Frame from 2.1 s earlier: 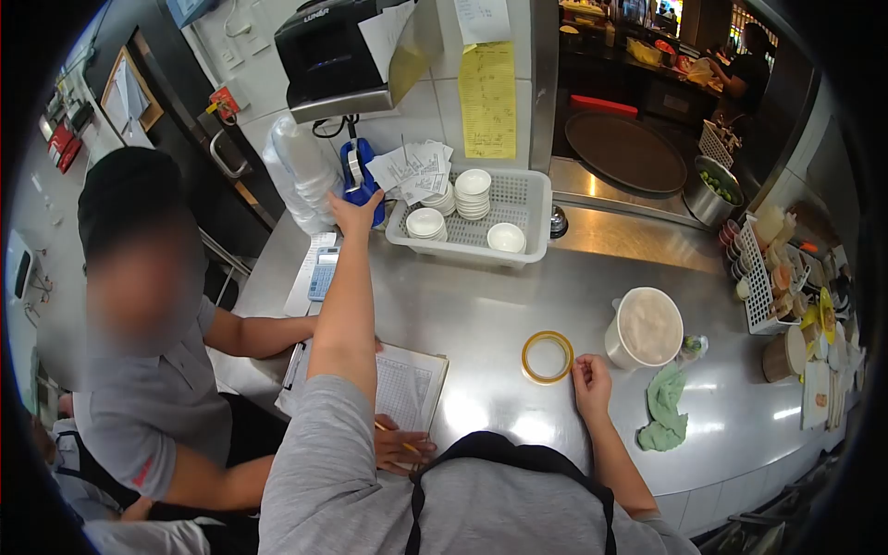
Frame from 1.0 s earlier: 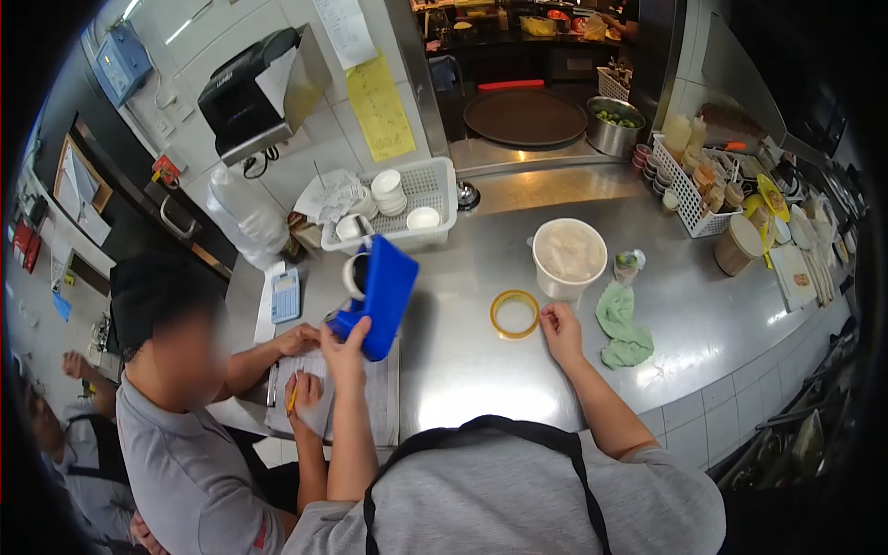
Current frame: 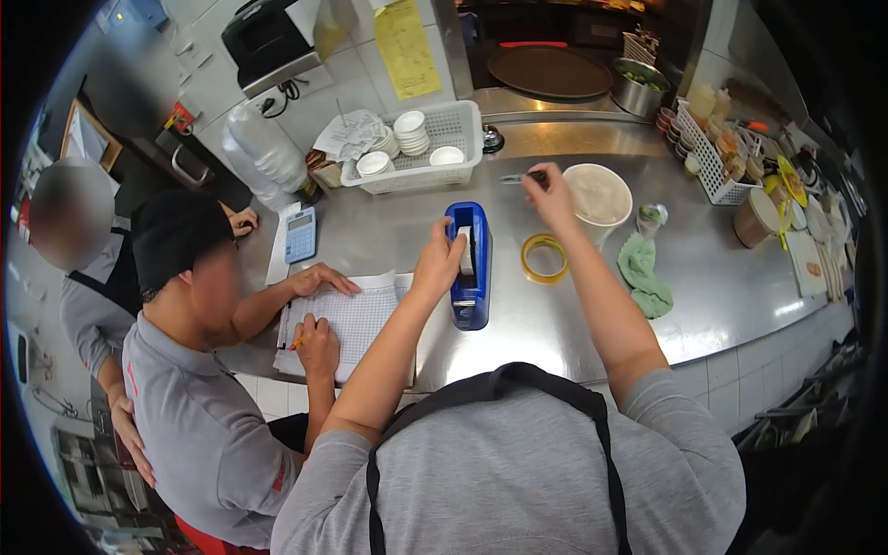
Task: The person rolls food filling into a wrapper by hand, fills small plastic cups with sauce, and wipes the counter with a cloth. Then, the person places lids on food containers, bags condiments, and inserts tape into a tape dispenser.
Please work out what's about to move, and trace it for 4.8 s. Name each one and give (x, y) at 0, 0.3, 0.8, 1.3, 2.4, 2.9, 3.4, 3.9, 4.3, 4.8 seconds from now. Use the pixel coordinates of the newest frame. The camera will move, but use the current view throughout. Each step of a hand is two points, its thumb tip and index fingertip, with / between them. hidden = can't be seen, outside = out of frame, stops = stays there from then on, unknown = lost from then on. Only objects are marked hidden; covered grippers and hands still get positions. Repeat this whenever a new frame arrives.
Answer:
blue tape dispenser: (469, 266) (466, 266) (483, 267) (491, 261) stops
nearly empty whitish tape roll: (466, 251) (464, 247) (485, 251) (495, 241) (491, 213) (446, 177) (444, 190) (420, 244) (409, 225) (424, 224)
black plastic tape spool: hidden hidden hidden hidden (478, 213) (444, 179) (442, 191) (418, 247) (496, 209) (542, 250)
black and silver marker: (524, 179) (487, 219) (447, 206) stops
left hand: (465, 244)/(448, 226) (465, 251)/(447, 230) (479, 270)/(453, 243) (465, 230)/(454, 213) (474, 197)/(478, 184) (425, 185)/(421, 172) (422, 192)/(418, 171) (412, 235)/(408, 235) (412, 221)/(409, 223) (430, 201)/(418, 179)
right hand: (521, 179)/(530, 175) (482, 229)/(490, 200) (471, 239)/(474, 211) (483, 229)/(492, 205) (485, 217)/(494, 197) (461, 218)/(467, 193) (468, 218)/(468, 219) (426, 240)/(432, 224) (504, 208)/(510, 188) (550, 268)/(545, 253)

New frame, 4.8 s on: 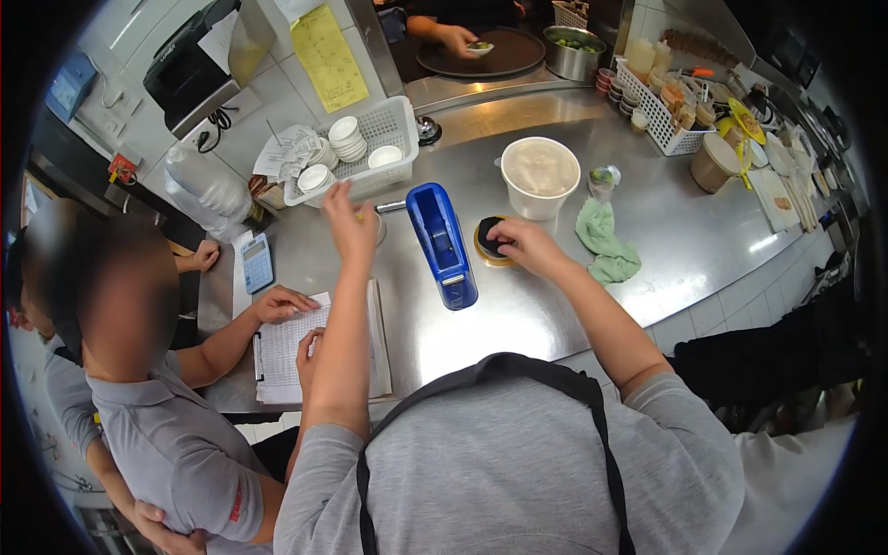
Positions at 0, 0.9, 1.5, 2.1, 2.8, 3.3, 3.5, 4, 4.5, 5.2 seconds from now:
full yellow tape roll: (495, 241) (509, 234) (464, 224) (457, 231) (430, 203) (430, 218) (433, 225) (433, 227) stops
black plastic tape spool: (493, 234) (506, 235) (465, 230) (463, 238) (423, 207) (423, 223) (426, 228) hidden hidden hidden
left hand: (370, 206)/(354, 186) (490, 217)/(491, 206) (436, 233)/(439, 215) (447, 263)/(428, 236) (401, 222)/(384, 197) (422, 234)/(416, 204) (423, 243)/(420, 213) (435, 255)/(405, 213) (464, 294)/(426, 246) (382, 286)/(364, 257)
right hand: (504, 251)/(496, 237) (535, 232)/(543, 206) (489, 235)/(502, 180) (480, 224)/(479, 192) (435, 219)/(438, 194) (435, 243)/(442, 217) (437, 254)/(444, 226) (438, 220)/(432, 204) (458, 275)/(458, 271) (469, 274)/(469, 272)

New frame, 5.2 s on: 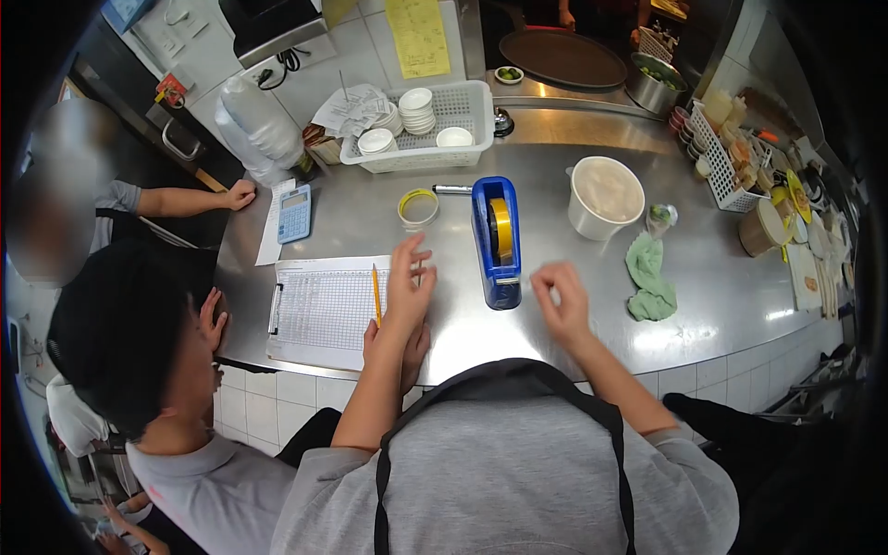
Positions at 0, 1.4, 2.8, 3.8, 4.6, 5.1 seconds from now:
strip of clear tape: hidden hidden (553, 377) (518, 415) (533, 362) (567, 319)
left hand: (432, 270)/(421, 236) (504, 303)/(514, 293) (503, 285)/(515, 294) (501, 274)/(510, 285) (512, 290)/(506, 304) (516, 297)/(508, 301)
right hand: (530, 281)/(531, 279) (503, 232)/(503, 205) (567, 425)/(560, 389) (547, 452)/(548, 438) (569, 408)/(562, 398) (616, 346)/(618, 324)

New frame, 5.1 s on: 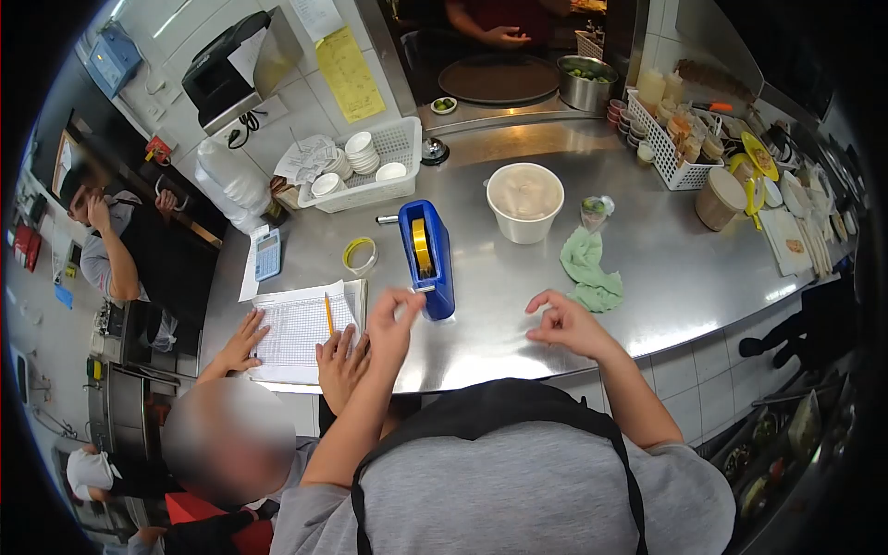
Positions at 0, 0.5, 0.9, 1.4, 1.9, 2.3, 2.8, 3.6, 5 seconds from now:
blue tape dispenser: (427, 259) (427, 259) (427, 259) (427, 259) (427, 259) (427, 259) (418, 260) (322, 199) (236, 188)
full yellow tape roll: (422, 246) (422, 246) (422, 246) (422, 246) (422, 246) (422, 246) (420, 245) (322, 173) (227, 174)
black plastic tape spool: hidden hidden hidden hidden hidden hidden (411, 247) (326, 175) hidden
strip of clear tape: (475, 315) (518, 198) (526, 183) (523, 205) hidden hidden hidden hidden hidden
left hand: (425, 300)/(420, 305) (478, 137)/(477, 138) (501, 129)/(499, 130) (511, 185)/(510, 185) (505, 214)/(496, 201) (490, 233)/(488, 204) (392, 363)/(399, 346) (360, 333)/(367, 321) (334, 353)/(320, 334)
right hand: (528, 335)/(531, 315) (545, 250)/(548, 245) (550, 233)/(553, 237) (548, 227)/(552, 232) (569, 215)/(572, 209) (500, 214)/(506, 185) (420, 312)/(453, 255) (350, 216)/(363, 186) (371, 286)/(371, 275)

